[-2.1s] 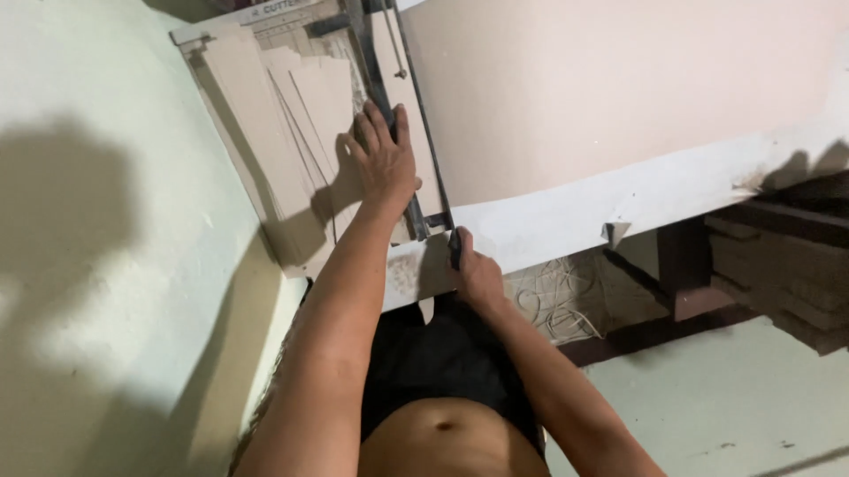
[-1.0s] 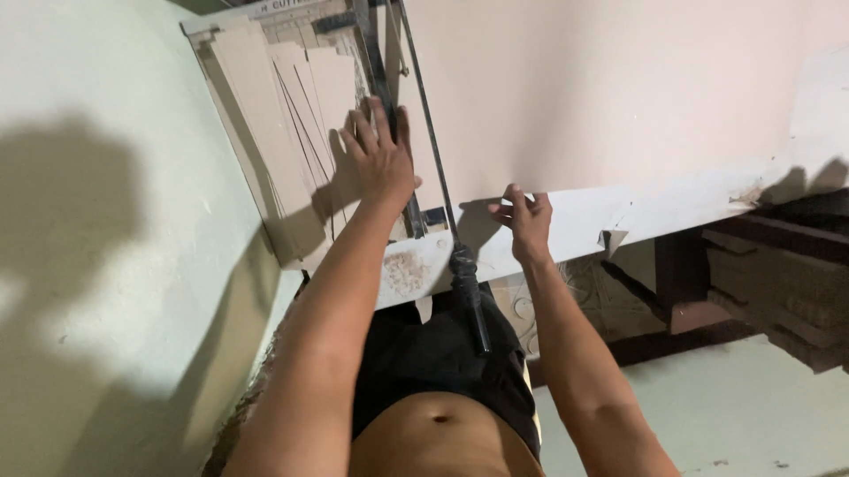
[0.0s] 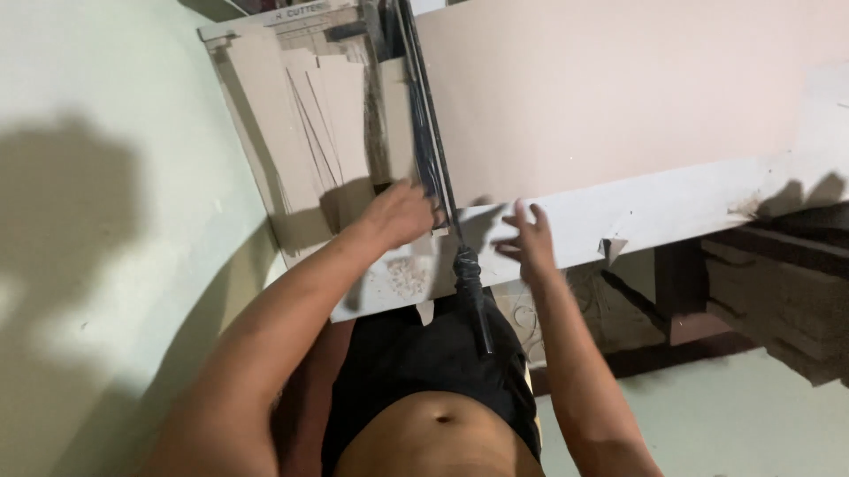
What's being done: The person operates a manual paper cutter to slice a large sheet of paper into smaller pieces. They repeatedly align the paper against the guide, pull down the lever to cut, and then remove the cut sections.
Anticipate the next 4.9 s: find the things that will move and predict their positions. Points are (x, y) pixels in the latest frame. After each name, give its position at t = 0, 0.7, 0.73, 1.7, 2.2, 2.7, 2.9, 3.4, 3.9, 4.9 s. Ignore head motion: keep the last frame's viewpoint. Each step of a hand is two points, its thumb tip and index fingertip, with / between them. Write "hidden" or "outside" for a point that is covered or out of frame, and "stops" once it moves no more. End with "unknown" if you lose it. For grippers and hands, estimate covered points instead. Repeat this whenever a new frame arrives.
large beige paper sheet: (610, 90) (580, 93) (591, 94) (591, 94) (574, 104) (583, 101) (583, 101) (583, 101) (598, 106) (577, 105)
beige paper strip: (399, 130) (351, 136) (351, 136) hidden hidden hidden hidden hidden hidden hidden
beige paper strip: hidden hidden hidden hidden hidden hidden (418, 119) (418, 119) (355, 140) hidden
left hand: (429, 218)/(415, 229) (419, 188)/(405, 119) (418, 188)/(405, 119) (416, 228)/(419, 228) (424, 191)/(413, 134) (423, 191)/(410, 121) (423, 193)/(412, 122) (427, 198)/(422, 135) (377, 222)/(389, 214) (424, 195)/(411, 121)
right hand: (516, 202)/(523, 204) (485, 204)/(482, 217) (481, 207)/(479, 225) (533, 199)/(535, 205) (506, 205)/(508, 205) (445, 300)/(471, 243) (459, 290)/(470, 240) (456, 310)/(485, 247) (545, 195)/(546, 208) (458, 280)/(470, 238)

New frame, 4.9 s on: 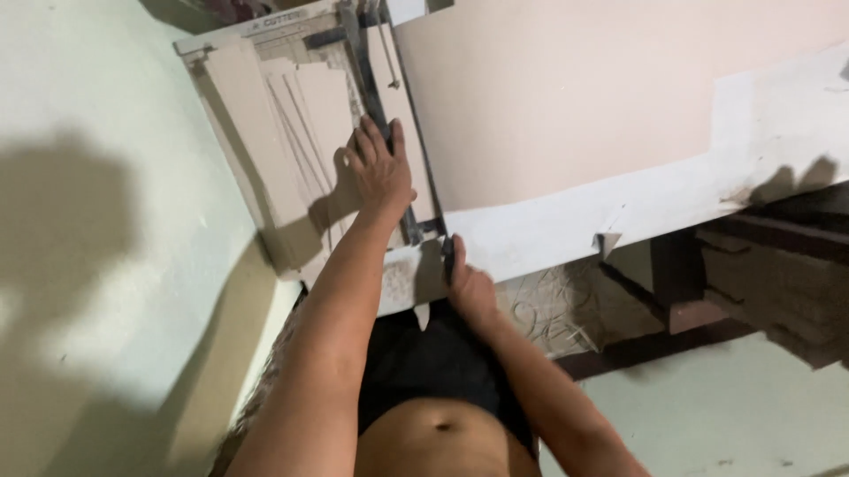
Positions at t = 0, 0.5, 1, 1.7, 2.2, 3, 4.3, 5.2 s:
large beige paper sheet: (557, 95) (557, 95) (565, 52) (534, 97) (541, 87) (541, 87) (726, 101) (547, 119)
beige paper strip: (402, 119) (392, 133) (333, 138) hidden hidden hidden hidden hidden
beige paper strip: hidden hidden hidden hidden hidden (387, 133) (330, 146) (330, 146)
left hand: (411, 194)/(392, 119) (419, 217)/(408, 227) (387, 208)/(386, 198) (393, 183)/(390, 146) (410, 183)/(388, 114) (406, 209)/(401, 220) (375, 318)/(365, 294) (383, 265)/(380, 241)
right hand: (450, 278)/(460, 235) (517, 205)/(518, 201) (519, 152)/(506, 168) (481, 195)/(481, 209) (456, 240)/(470, 211) (510, 248)/(508, 232) outside (508, 215)/(512, 217)

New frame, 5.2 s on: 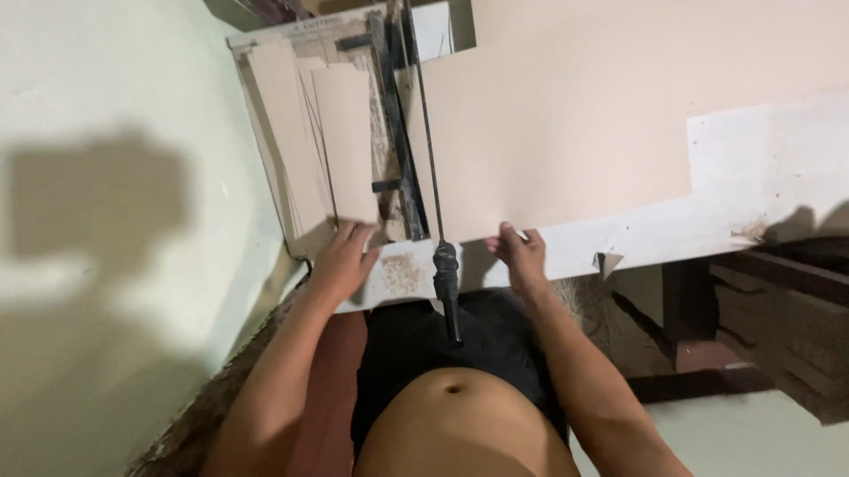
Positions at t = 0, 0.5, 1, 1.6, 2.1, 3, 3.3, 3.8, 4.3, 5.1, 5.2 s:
black-handled cutter lever: (435, 188) (435, 188) (433, 186) (435, 188) (435, 188) (432, 171) (435, 184) stops
large beige paper sheet: (547, 135) (536, 113) (537, 105) (537, 105) (540, 114) (527, 100) (527, 100) (515, 133) (510, 111) (519, 102) (518, 101)
beige paper strip: hidden hidden (414, 120) (378, 133) (344, 128) hidden hidden hidden hidden hidden hidden
beige paper strip: hidden hidden hidden hidden hidden (408, 112) (416, 123) (353, 142) (348, 133) hidden hidden
beige paper strip: hidden hidden hidden hidden hidden hidden hidden hidden hidden (409, 133) (377, 138)
left hand: (376, 250)/(377, 229) (422, 177)/(405, 123) (414, 182)/(405, 115) (403, 217)/(399, 221) (387, 186)/(396, 168) (414, 184)/(405, 121) (422, 196)/(426, 165) (356, 227)/(363, 228) (420, 184)/(405, 117) (418, 217)/(414, 224) (402, 223)/(400, 227)
right hand: (503, 223)/(509, 226) (482, 193)/(482, 200) (431, 272)/(454, 244) (497, 189)/(526, 196) (510, 201)/(518, 203) (435, 257)/(451, 229) (467, 234)/(480, 226) (500, 217)/(504, 223) (479, 207)/(479, 217) (512, 196)/(528, 204) (525, 185)/(532, 201)

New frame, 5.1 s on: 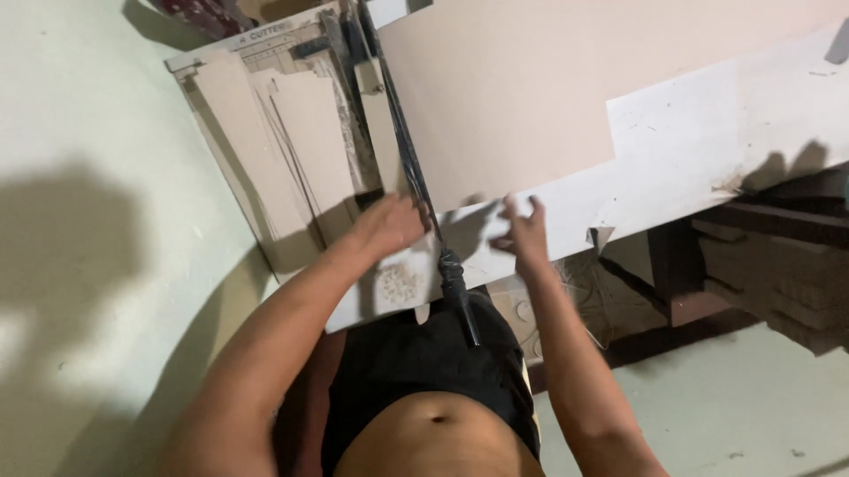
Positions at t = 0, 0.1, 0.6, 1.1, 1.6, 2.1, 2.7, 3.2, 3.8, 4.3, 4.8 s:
black-handled cutter lever: (426, 195) (426, 195) (426, 195) (419, 180) (427, 194) (427, 194) (417, 171) (428, 196) (428, 196) (422, 171) (429, 193)
large beige paper sheet: (499, 95) (497, 94) (486, 108) (485, 107) (485, 107) (469, 109) (475, 100) (475, 100) (454, 110) (468, 99) (466, 106)
beige paper strip: (383, 139) (353, 152) (321, 148) hidden hidden hidden hidden hidden hidden hidden hidden
beige paper strip: hidden hidden hidden (389, 125) (378, 141) hidden hidden hidden hidden hidden hidden
beige paper strip: hidden hidden hidden hidden hidden hidden (385, 115) (371, 148) (326, 143) hidden hidden
beige paper strip: hidden hidden hidden hidden hidden hidden hidden hidden hidden (390, 117) (362, 147)
left hand: (407, 225)/(405, 233) (393, 237)/(392, 241) (411, 193)/(381, 130) (403, 196)/(383, 126) (404, 222)/(399, 230) (408, 192)/(388, 133) (402, 196)/(383, 131) (408, 230)/(405, 232) (407, 192)/(383, 127) (402, 193)/(383, 129) (398, 224)/(396, 229)
right hand: (506, 195)/(521, 198) (516, 180)/(522, 192) (483, 198)/(484, 205) (446, 277)/(455, 237) (498, 207)/(508, 210) (471, 199)/(468, 207) (446, 276)/(449, 235) (501, 196)/(511, 199) (468, 196)/(465, 214) (449, 279)/(454, 237) (495, 193)/(503, 198)

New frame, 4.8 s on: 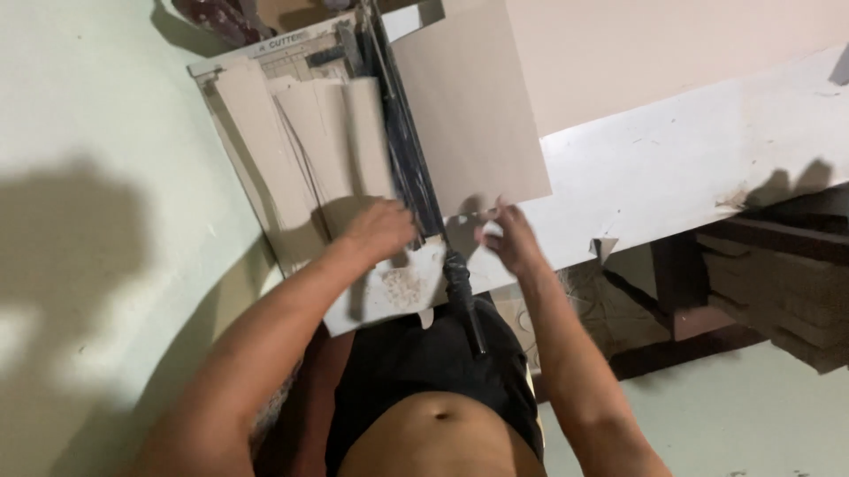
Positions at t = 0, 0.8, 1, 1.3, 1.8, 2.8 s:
black-handled cutter lever: (434, 199) (434, 199) (423, 185) (434, 204) (434, 204) (428, 189)
large beige paper sheet: (472, 117) (451, 114) (451, 114) (451, 114) (466, 146) (443, 117)
beige paper strip: (371, 152) (333, 147) hidden hidden hidden hidden
beige paper strip: hidden hidden (399, 128) (399, 128) (336, 157) (330, 154)
left hand: (403, 229)/(401, 233) (406, 193)/(388, 130) (407, 194)/(392, 130) (417, 192)/(405, 152) (376, 224)/(383, 216) (412, 196)/(393, 130)
right hand: (498, 201)/(506, 206) (451, 251)/(464, 223) (441, 275)/(451, 246) (441, 289)/(466, 252) (517, 206)/(528, 180) (449, 284)/(462, 238)

